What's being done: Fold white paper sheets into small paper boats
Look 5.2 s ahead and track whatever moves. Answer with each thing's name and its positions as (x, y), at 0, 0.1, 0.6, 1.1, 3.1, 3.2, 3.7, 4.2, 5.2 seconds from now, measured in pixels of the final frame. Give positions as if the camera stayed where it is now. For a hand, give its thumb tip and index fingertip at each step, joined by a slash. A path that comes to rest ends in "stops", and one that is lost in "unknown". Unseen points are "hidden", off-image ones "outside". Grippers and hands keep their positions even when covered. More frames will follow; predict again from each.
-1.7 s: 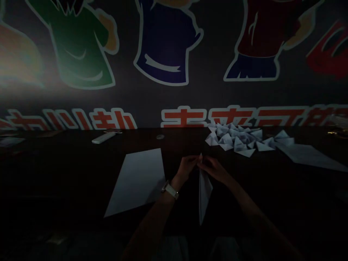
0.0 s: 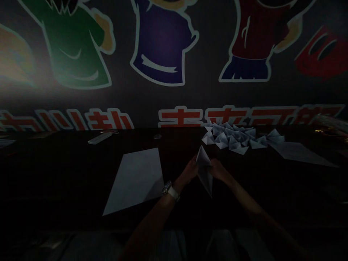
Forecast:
folded white paper: (204, 170) (204, 170) (203, 181) (205, 183) (204, 170) (204, 170) (200, 166) (202, 177) (201, 175)
left hand: (202, 164)/(205, 154) (201, 167)/(206, 157) (188, 179)/(203, 170) (198, 185)/(201, 173) (196, 164)/(197, 167) (196, 163)/(197, 166) (192, 160)/(192, 163) (197, 164)/(197, 168) (206, 182)/(204, 169)
right hand: (205, 168)/(202, 168) (206, 168)/(203, 168) (213, 175)/(201, 168) (214, 185)/(204, 170) (208, 161)/(209, 164) (209, 160)/(208, 164) (207, 165)/(205, 168) (204, 168)/(203, 171) (207, 170)/(202, 165)

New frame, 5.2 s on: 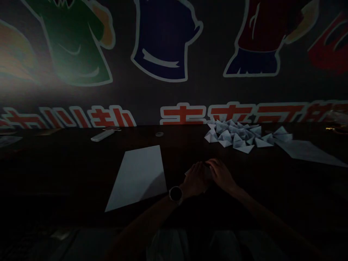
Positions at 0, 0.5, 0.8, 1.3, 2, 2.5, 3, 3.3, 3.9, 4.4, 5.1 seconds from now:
left hand: (209, 181)/(207, 168) (205, 181)/(204, 167) (201, 189)/(206, 177) (192, 175)/(196, 178) (189, 169)/(186, 171) (190, 168)/(186, 169) (189, 166)/(185, 169) (194, 167)/(196, 160) (205, 175)/(207, 165) (193, 168)/(192, 158) (199, 189)/(202, 169)
right hand: (210, 169)/(205, 163) (209, 193)/(206, 172) (210, 196)/(208, 171) (212, 174)/(208, 175) (212, 170)/(210, 172) (212, 170)/(211, 171) (212, 170)/(210, 171) (211, 169)/(212, 169) (218, 174)/(212, 162) (206, 190)/(204, 171) (206, 196)/(204, 171)

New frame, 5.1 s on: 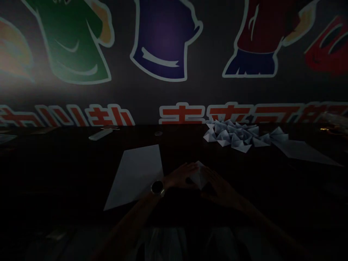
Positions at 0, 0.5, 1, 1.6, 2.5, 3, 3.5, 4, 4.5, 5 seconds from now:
folded white paper: (200, 175) (199, 175) (200, 171) (202, 158) (197, 167) (195, 163) stops
right hand: (204, 195)/(202, 170) (204, 190)/(200, 171) (207, 178)/(199, 170) (203, 161)/(201, 160) (206, 165)/(202, 161) (203, 168)/(200, 170) (203, 160)/(202, 164) (204, 162)/(205, 164) (204, 161)/(203, 161) (203, 159)/(203, 160)

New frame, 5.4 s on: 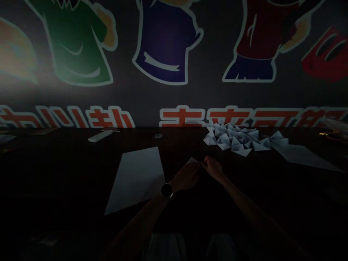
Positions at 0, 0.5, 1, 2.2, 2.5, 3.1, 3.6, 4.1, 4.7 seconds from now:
folded white paper: (194, 162) (193, 163) (195, 165) (197, 163) (195, 162) (194, 163) (198, 162) (203, 161) (200, 160)
left hand: (199, 177)/(202, 167) (199, 180)/(202, 167) (193, 181)/(191, 167) (192, 166)/(191, 162) (191, 170)/(191, 163) (189, 166)/(190, 156) (193, 161)/(195, 162) (207, 175)/(203, 160) (195, 169)/(196, 153)
right hand: (202, 162)/(204, 163) (200, 177)/(198, 164) (204, 179)/(204, 165) (202, 167)/(204, 164) (200, 168)/(202, 164) (203, 164)/(202, 160) (204, 162)/(203, 163) (202, 166)/(201, 156) (207, 166)/(201, 155)

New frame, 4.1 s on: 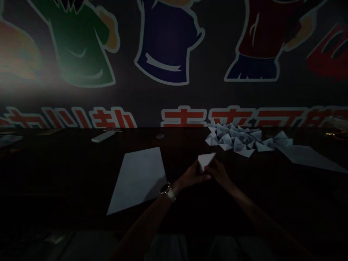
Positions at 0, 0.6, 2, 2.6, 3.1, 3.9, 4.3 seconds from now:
folded white paper: (205, 161) (202, 160) (199, 167) (198, 168) (198, 171) (198, 168) (199, 168)
left hand: (209, 176)/(205, 160) (196, 169)/(197, 153) (199, 163)/(198, 167) (200, 167)/(202, 159) (199, 167)/(199, 161) (187, 166)/(192, 162) (189, 166)/(191, 164)
right hand: (204, 166)/(203, 156) (209, 167)/(203, 156) (203, 167)/(203, 168) (202, 171)/(202, 160) (203, 170)/(202, 163) (211, 166)/(206, 165) (212, 168)/(206, 166)

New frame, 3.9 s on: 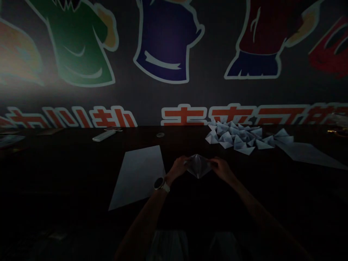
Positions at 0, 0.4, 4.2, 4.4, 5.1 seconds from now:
folded white paper: (198, 166) (199, 166) (205, 177) stops
right hand: (211, 164)/(206, 163) (211, 166)/(206, 164) (209, 177)/(202, 167) (213, 180)/(204, 171) (214, 177)/(208, 172)

